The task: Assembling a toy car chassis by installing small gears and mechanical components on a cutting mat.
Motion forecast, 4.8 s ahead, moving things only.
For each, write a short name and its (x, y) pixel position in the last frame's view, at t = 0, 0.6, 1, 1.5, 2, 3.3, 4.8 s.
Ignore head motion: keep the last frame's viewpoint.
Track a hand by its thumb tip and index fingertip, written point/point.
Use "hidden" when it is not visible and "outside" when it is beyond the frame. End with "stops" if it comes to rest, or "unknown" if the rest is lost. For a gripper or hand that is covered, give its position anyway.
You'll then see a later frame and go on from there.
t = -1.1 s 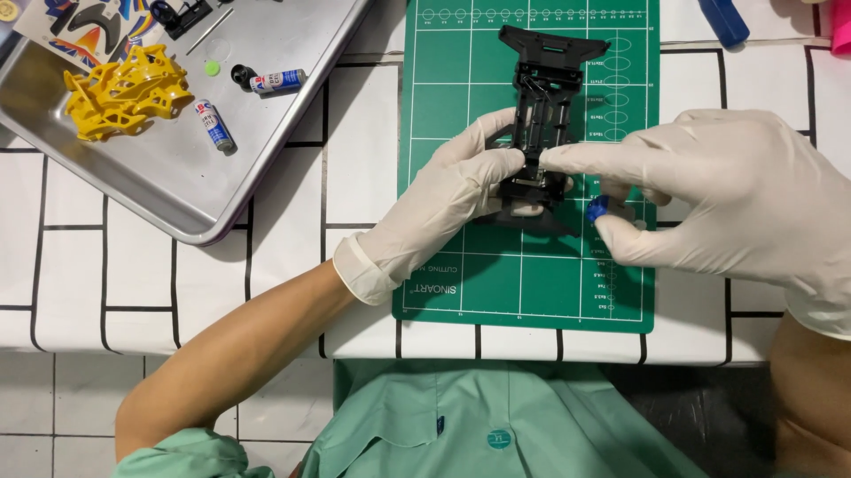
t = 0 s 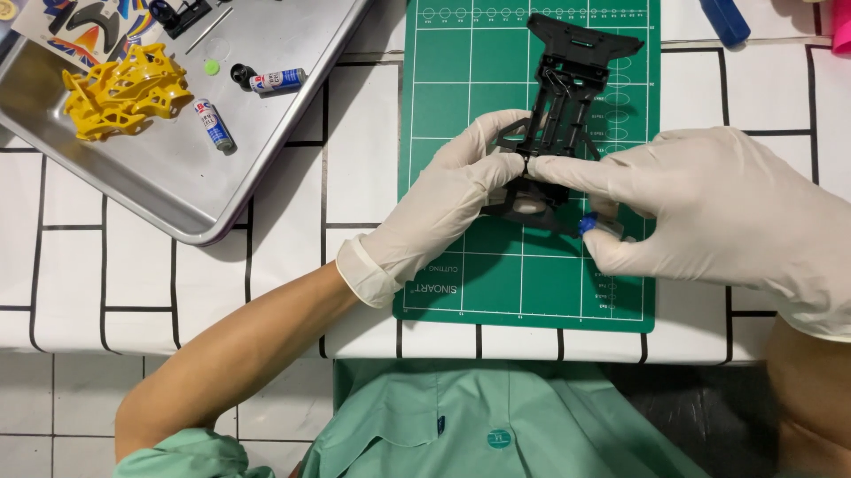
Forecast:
black toy car chassis: (558, 122) (550, 121) (550, 120) (548, 120) (553, 118) (538, 114) (530, 93)
small blue plastic part: (588, 223) (602, 190) (555, 168) (545, 169) (533, 177) hidden (512, 140)
left hand: (515, 159)/(535, 117) (514, 162)/(536, 116) (524, 158)/(540, 114) (518, 162)/(537, 110) (521, 165)/(539, 111) (527, 150)/(528, 109) (522, 156)/(518, 127)
right hand: (607, 226)/(529, 167) (611, 195)/(579, 146) (561, 152)/(548, 140) (543, 156)/(554, 142) (539, 159)/(537, 152) (570, 138)/(597, 38) (535, 157)/(534, 120)

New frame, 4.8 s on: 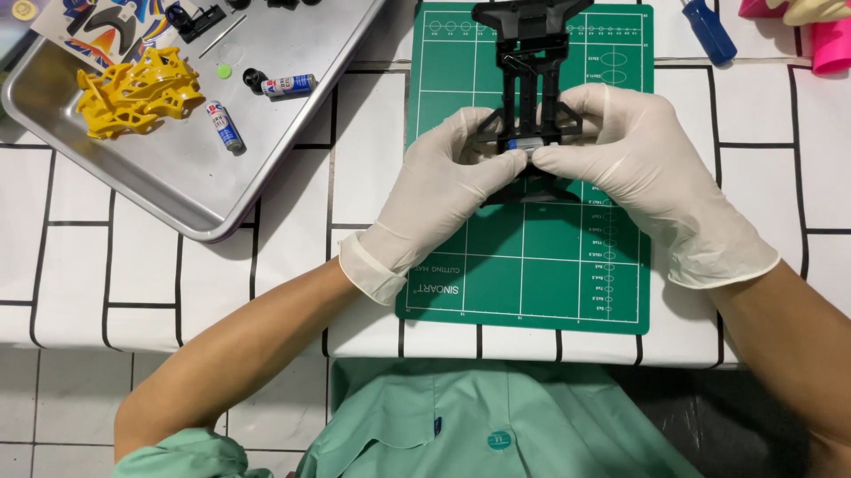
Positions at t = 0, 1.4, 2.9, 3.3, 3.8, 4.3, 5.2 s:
black toy car chassis: (529, 100) (512, 91) (509, 139) (505, 84) stops
small blue plastic part: (512, 143) (499, 137) (497, 167) hidden hidden hidden (501, 169)
left hand: (521, 158)/(517, 131) (511, 148)/(507, 107) (516, 169)/(476, 111) (569, 153)/(606, 138) (537, 142)/(572, 158) (573, 201)/(580, 236) outside
right hand: (533, 159)/(533, 125) (521, 148)/(550, 78) (525, 146)/(524, 97) (490, 105)/(554, 152) (515, 156)/(506, 52) (475, 183)/(511, 71) (583, 86)/(578, 47)

